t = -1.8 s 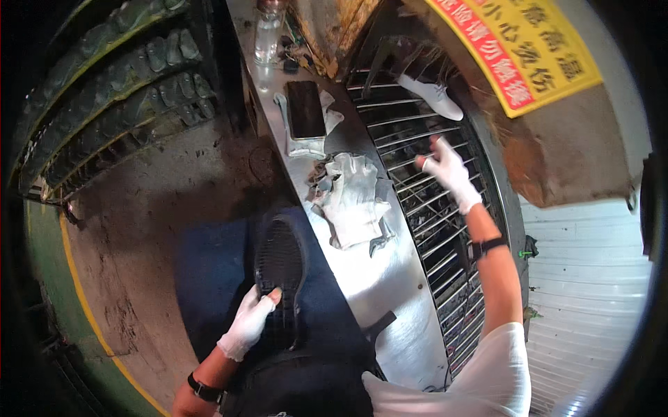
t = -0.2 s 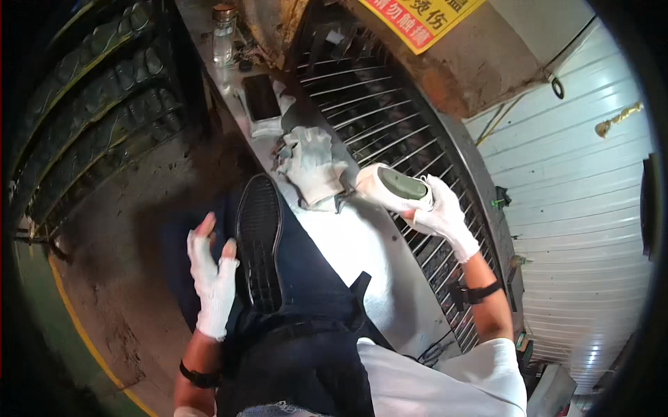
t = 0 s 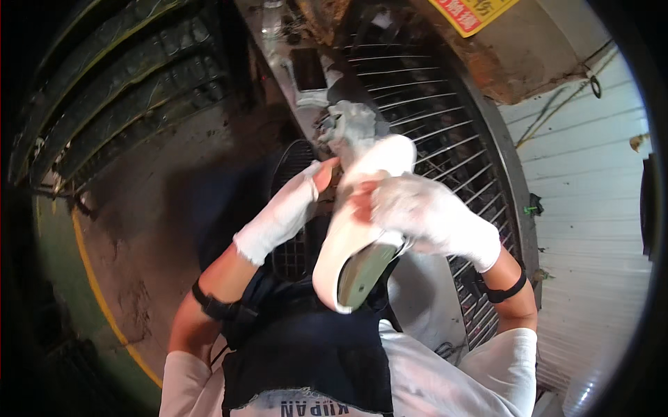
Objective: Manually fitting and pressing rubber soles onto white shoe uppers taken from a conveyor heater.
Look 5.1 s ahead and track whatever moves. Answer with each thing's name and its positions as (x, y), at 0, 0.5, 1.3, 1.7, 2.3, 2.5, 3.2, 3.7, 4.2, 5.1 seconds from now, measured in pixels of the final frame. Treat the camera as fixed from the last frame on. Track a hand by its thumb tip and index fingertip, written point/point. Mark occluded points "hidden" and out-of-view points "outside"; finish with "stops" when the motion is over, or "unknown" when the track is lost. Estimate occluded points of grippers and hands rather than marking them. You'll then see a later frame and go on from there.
white lace-up shoe upper on a last: (360, 221) (286, 224) (352, 189) (333, 192) (287, 215) (308, 206) (287, 207) (284, 217) (285, 219) (249, 225)
black rubber sole: (293, 177) (281, 193) (266, 214) (266, 194) (243, 166) (254, 183) (240, 163) (241, 166) (239, 169) (239, 192)
left hand: (313, 169)/(338, 169) (242, 179)/(300, 161) (248, 145)/(273, 142) (234, 124)/(263, 121) (224, 130)/(268, 122) (218, 130)/(257, 120) (220, 127)/(258, 117) (219, 134)/(267, 126) (220, 144)/(270, 132) (241, 235)/(222, 167)
right hand: (392, 236)/(376, 217) (337, 199)/(282, 213) (382, 155)/(338, 177) (370, 163)/(309, 204) (315, 199)/(284, 219) (344, 186)/(300, 217) (321, 182)/(280, 220) (315, 197)/(284, 214) (316, 198)/(283, 217) (282, 225)/(275, 243)

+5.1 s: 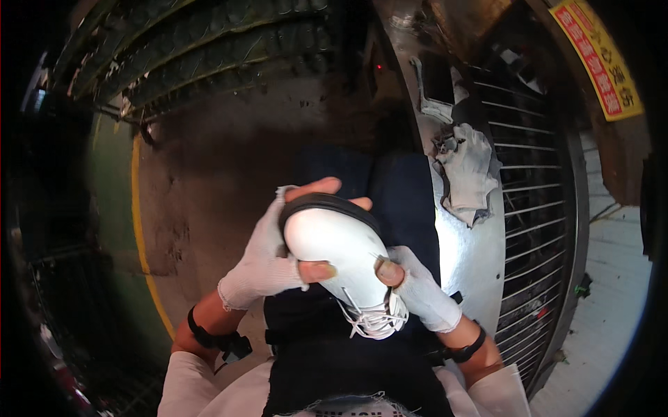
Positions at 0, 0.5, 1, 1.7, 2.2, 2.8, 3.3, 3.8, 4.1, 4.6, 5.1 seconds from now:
white lace-up shoe upper on a last: (347, 266) (378, 256) (419, 243) (406, 299) (411, 321) (424, 271) (351, 232) (352, 254) (336, 260) (359, 245) (387, 253)
black rubber sole: (334, 204) (369, 231) (399, 235) (376, 309) (371, 332) (385, 354) (393, 241) (405, 254) (400, 250) (298, 247) (338, 293)
left hand: (336, 277)/(325, 171) (279, 310)/(317, 206) (401, 225)/(404, 192) (367, 293)/(395, 258) (371, 275)/(384, 294) (351, 281)/(380, 272) (311, 176)/(370, 187) (310, 195)/(384, 218) (276, 227)/(334, 206) (307, 265)/(309, 195) (361, 182)/(363, 154)
right hand: (373, 259)/(352, 266) (462, 248)/(453, 228) (412, 280)/(419, 213) (384, 340)/(412, 264) (377, 361)/(405, 297) (473, 232)/(412, 258) (353, 354)/(347, 335) (382, 286)/(397, 235) (344, 293)/(388, 198) (379, 252)/(365, 212) (421, 266)/(391, 259)

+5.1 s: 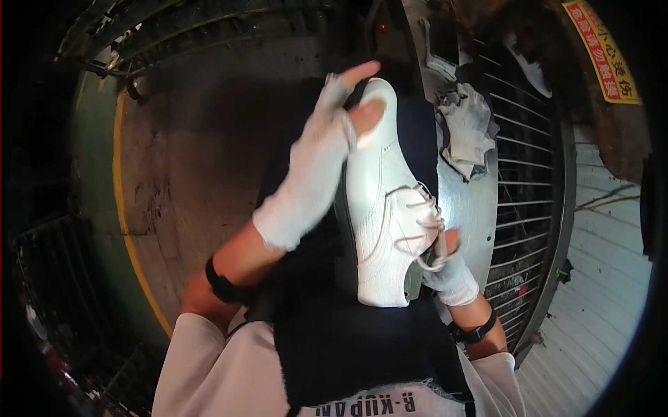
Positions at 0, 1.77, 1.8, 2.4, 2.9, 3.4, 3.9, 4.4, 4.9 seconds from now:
white lace-up shoe upper on a last: (384, 198) (507, 290) stops
black rubber sole: (342, 224) hidden hidden (518, 253) (518, 253) (518, 253) (518, 253) hidden hidden
white lace-up shoe upper on a last: (530, 70) (530, 70) (530, 70) (530, 70) (530, 70) (522, 72) (517, 134) (517, 144) (507, 143)
black rubber sole: hidden (511, 65) (511, 65) (519, 98) (405, 116) (343, 168) (356, 151) (353, 151) (347, 143)
left hand: (377, 99)/(375, 80) (375, 176)/(377, 175) (374, 176)/(376, 176) (385, 158)/(387, 163) (409, 146)/(416, 163) (338, 173)/(338, 184) (349, 148)/(356, 154) (353, 154)/(356, 147) (343, 133)/(355, 137)
right hand: (422, 211)/(389, 203) (503, 168)/(514, 154) (501, 150)/(510, 138) (527, 80)/(523, 96) (489, 89)/(489, 83) (527, 73)/(536, 55) (526, 146)/(519, 132) (514, 148)/(507, 145) (527, 136)/(506, 134)

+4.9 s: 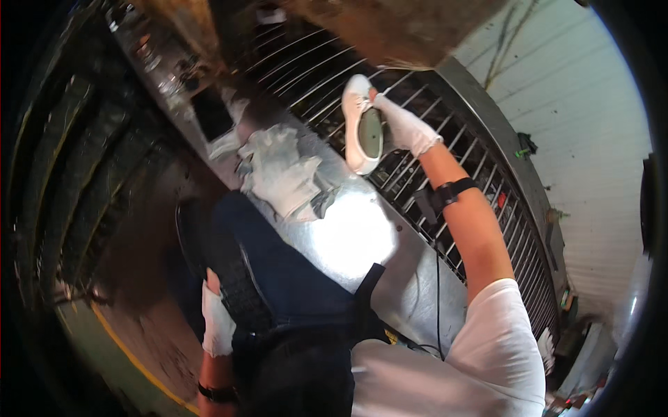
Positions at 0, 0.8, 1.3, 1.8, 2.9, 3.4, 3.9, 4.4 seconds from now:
white lace-up shoe upper on a last: (361, 124) (379, 184) (220, 310) (289, 262) (261, 269) (252, 275) (232, 300) (227, 320)
black rubber sole: (221, 268) (251, 268) (248, 267) (246, 266) (176, 260) (165, 252) (167, 262) (162, 287)
left hand: (209, 268)/(226, 255) (251, 270)/(251, 257) (141, 294)/(158, 225) (221, 217)/(208, 201) (133, 227)/(174, 190) (133, 230)/(178, 193) (133, 289)/(175, 221) (186, 341)/(167, 255)
right hand: (377, 95)/(361, 110) (417, 183)/(383, 183) (282, 338)/(266, 259) (310, 233)/(271, 286) (273, 243)/(253, 276) (260, 251)/(247, 276) (259, 265)/(255, 271) (247, 288)/(245, 302)

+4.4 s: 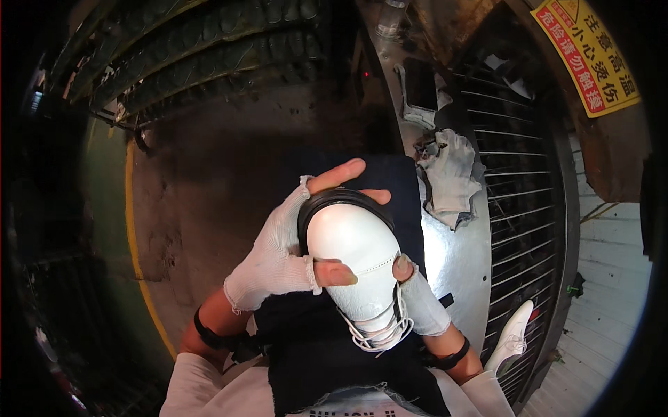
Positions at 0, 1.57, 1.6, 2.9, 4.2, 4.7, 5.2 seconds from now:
white lace-up shoe upper on a last: (360, 271) (401, 266) (398, 267) (375, 355) (325, 257) (338, 289) (354, 248)
black rubber sole: (329, 199) (364, 252) (363, 252) (343, 352) (371, 238) (389, 239) (306, 238)
left hand: (361, 279)/(360, 175) (364, 276)/(374, 215) (360, 282)/(372, 215) (359, 293)/(363, 308) (266, 205)/(344, 216) (301, 271)/(323, 220) (272, 217)/(318, 153)
right hand: (395, 254)/(355, 259) (378, 302)/(395, 244) (375, 304)/(394, 246) (349, 377)/(383, 314) (369, 291)/(383, 238) (334, 293)/(369, 175) (371, 237)/(341, 220)

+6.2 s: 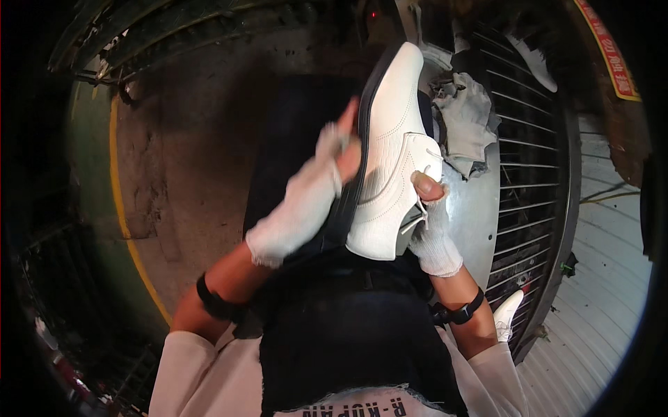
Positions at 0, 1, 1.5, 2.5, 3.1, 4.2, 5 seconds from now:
white lace-up shoe upper on a last: (390, 156) (401, 139) (337, 127) (391, 128) (418, 133) (507, 299) (498, 295)
black rubber sole: (357, 151) (354, 121) (413, 113) hidden (377, 65) hidden (488, 295)
left hand: (354, 139)/(351, 106) (380, 200)/(340, 116) (243, 174)/(312, 114) (341, 138)/(317, 57) (368, 183)/(387, 104) (421, 120)/(412, 127) outside
right hand: (417, 173)/(381, 161) (426, 186)/(406, 148) (425, 190)/(403, 128) (402, 188)/(400, 106) (447, 153)/(420, 129) (508, 294)/(515, 297) (490, 309)/(508, 308)

